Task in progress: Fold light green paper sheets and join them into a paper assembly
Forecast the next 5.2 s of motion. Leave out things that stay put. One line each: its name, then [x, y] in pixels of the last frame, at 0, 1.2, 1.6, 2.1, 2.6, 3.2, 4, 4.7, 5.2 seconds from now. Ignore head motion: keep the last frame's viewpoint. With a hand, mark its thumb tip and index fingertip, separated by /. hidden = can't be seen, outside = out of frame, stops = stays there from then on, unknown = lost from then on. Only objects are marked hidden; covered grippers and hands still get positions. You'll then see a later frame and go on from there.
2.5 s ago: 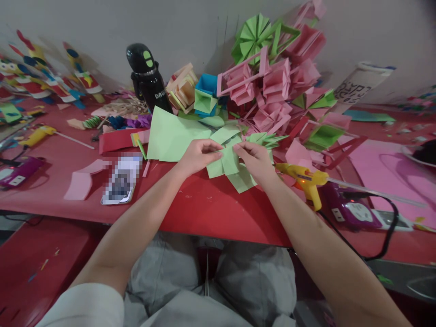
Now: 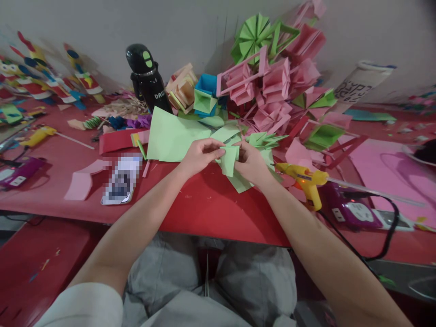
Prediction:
light green folded paper piece: [229, 159] [221, 154] [220, 153] [222, 156] [223, 158] [224, 158] [224, 156] [225, 151] [229, 152]
left hand: [229, 152]/[226, 149] [226, 155]/[224, 142] [224, 154]/[222, 148] [224, 149]/[221, 149] [224, 149]/[221, 150] [227, 149]/[220, 150] [223, 148]/[218, 150] [222, 146]/[218, 147] [226, 150]/[221, 144]
right hand: [221, 163]/[230, 153] [229, 150]/[230, 149] [224, 154]/[232, 155] [225, 153]/[230, 154] [229, 147]/[229, 154] [226, 150]/[234, 157] [225, 157]/[232, 154] [227, 160]/[232, 154] [222, 159]/[229, 150]

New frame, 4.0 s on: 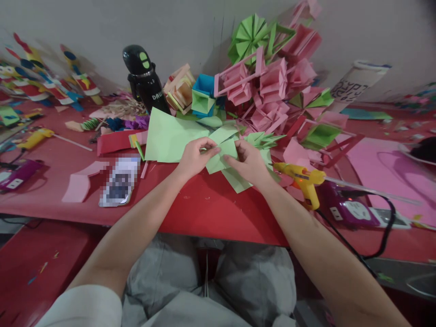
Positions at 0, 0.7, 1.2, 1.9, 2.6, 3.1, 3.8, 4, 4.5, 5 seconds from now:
right hand: [223, 157]/[230, 154] [225, 161]/[230, 154] [220, 159]/[227, 150] [230, 148]/[227, 148] [229, 147]/[230, 150] [233, 143]/[231, 148] [226, 149]/[235, 157] [224, 151]/[235, 159] [226, 148]/[231, 158] [227, 147]/[230, 156]

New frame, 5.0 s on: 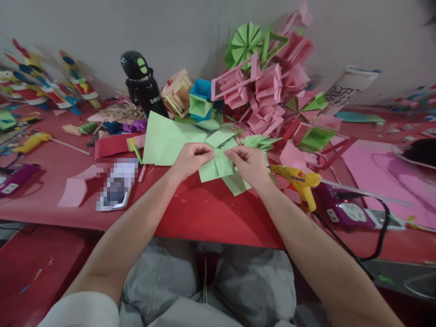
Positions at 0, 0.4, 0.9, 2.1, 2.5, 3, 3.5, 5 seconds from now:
light green folded paper piece: [217, 165] [215, 168] [209, 174] [212, 178] [217, 164] [225, 155] [226, 156] [220, 162]
left hand: [218, 154]/[215, 156] [219, 159]/[212, 161] [220, 155]/[213, 161] [220, 158]/[213, 166] [220, 158]/[211, 161] [213, 152]/[217, 146] [221, 153]/[215, 151] [219, 155]/[213, 156]
right hand: [224, 150]/[227, 159] [221, 154]/[229, 164] [215, 161]/[224, 170] [217, 161]/[221, 168] [228, 150]/[227, 156] [221, 161]/[228, 164] [217, 160]/[221, 155] [224, 156]/[223, 162]

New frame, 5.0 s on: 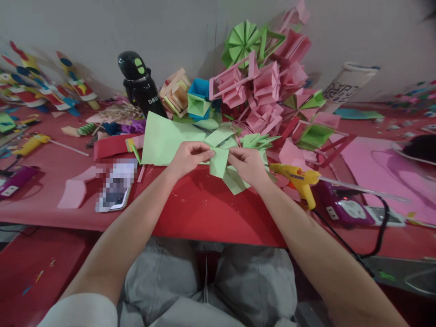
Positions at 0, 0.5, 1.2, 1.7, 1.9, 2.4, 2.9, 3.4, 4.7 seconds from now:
light green folded paper piece: [219, 162] [218, 159] [218, 161] [221, 157] [221, 156] [224, 153] [225, 152] [221, 155] [216, 165]
right hand: [223, 155]/[222, 162] [224, 148]/[223, 154] [222, 150]/[225, 157] [227, 146]/[229, 154] [229, 145]/[231, 153] [234, 142]/[233, 149] [234, 143]/[234, 149] [230, 145]/[230, 153] [222, 163]/[222, 166]

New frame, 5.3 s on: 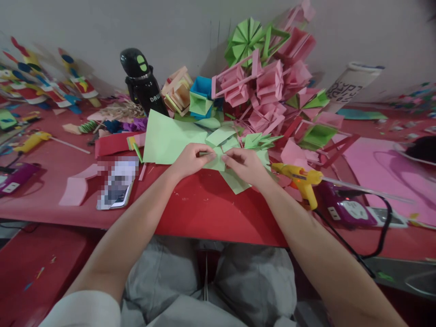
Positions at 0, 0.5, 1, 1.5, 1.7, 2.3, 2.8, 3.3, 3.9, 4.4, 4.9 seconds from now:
light green folded paper piece: [215, 161] [216, 163] [217, 159] [221, 157] [221, 155] [220, 153] [218, 153] [221, 155] [223, 164] [222, 164] [219, 164]
left hand: [216, 155]/[214, 160] [213, 159]/[215, 161] [202, 155]/[202, 158] [224, 172]/[228, 147] [227, 170]/[226, 146] [212, 142]/[213, 148] [218, 157]/[215, 137] [215, 148]/[211, 153] [220, 162]/[221, 155] [219, 160]/[222, 149] [214, 161]/[219, 153]
right hand: [222, 157]/[226, 163] [223, 160]/[223, 167] [229, 156]/[230, 164] [228, 148]/[231, 158] [228, 145]/[227, 154] [224, 151]/[224, 153] [223, 153]/[226, 141] [231, 149]/[235, 153] [231, 147]/[235, 144] [233, 146]/[235, 145] [230, 150]/[234, 152]

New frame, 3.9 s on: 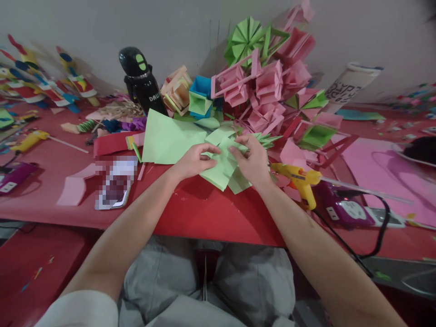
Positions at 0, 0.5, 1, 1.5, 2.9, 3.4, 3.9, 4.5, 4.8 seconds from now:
light green folded paper piece: [222, 163] [221, 164] [218, 164] [213, 162] [221, 164] [222, 162] [223, 165] [223, 163] [222, 153]
left hand: [219, 162]/[220, 155] [218, 160]/[221, 148] [213, 161]/[218, 153] [215, 151]/[214, 149] [219, 144]/[217, 153] [219, 144]/[215, 153] [223, 148]/[218, 156] [221, 147]/[209, 160] [213, 141]/[209, 154]
right hand: [230, 147]/[234, 143] [232, 145]/[234, 145] [229, 150]/[233, 152] [224, 154]/[224, 154] [222, 155]/[227, 146] [221, 155]/[227, 131] [221, 154]/[228, 135] [222, 154]/[224, 138] [224, 151]/[233, 133]

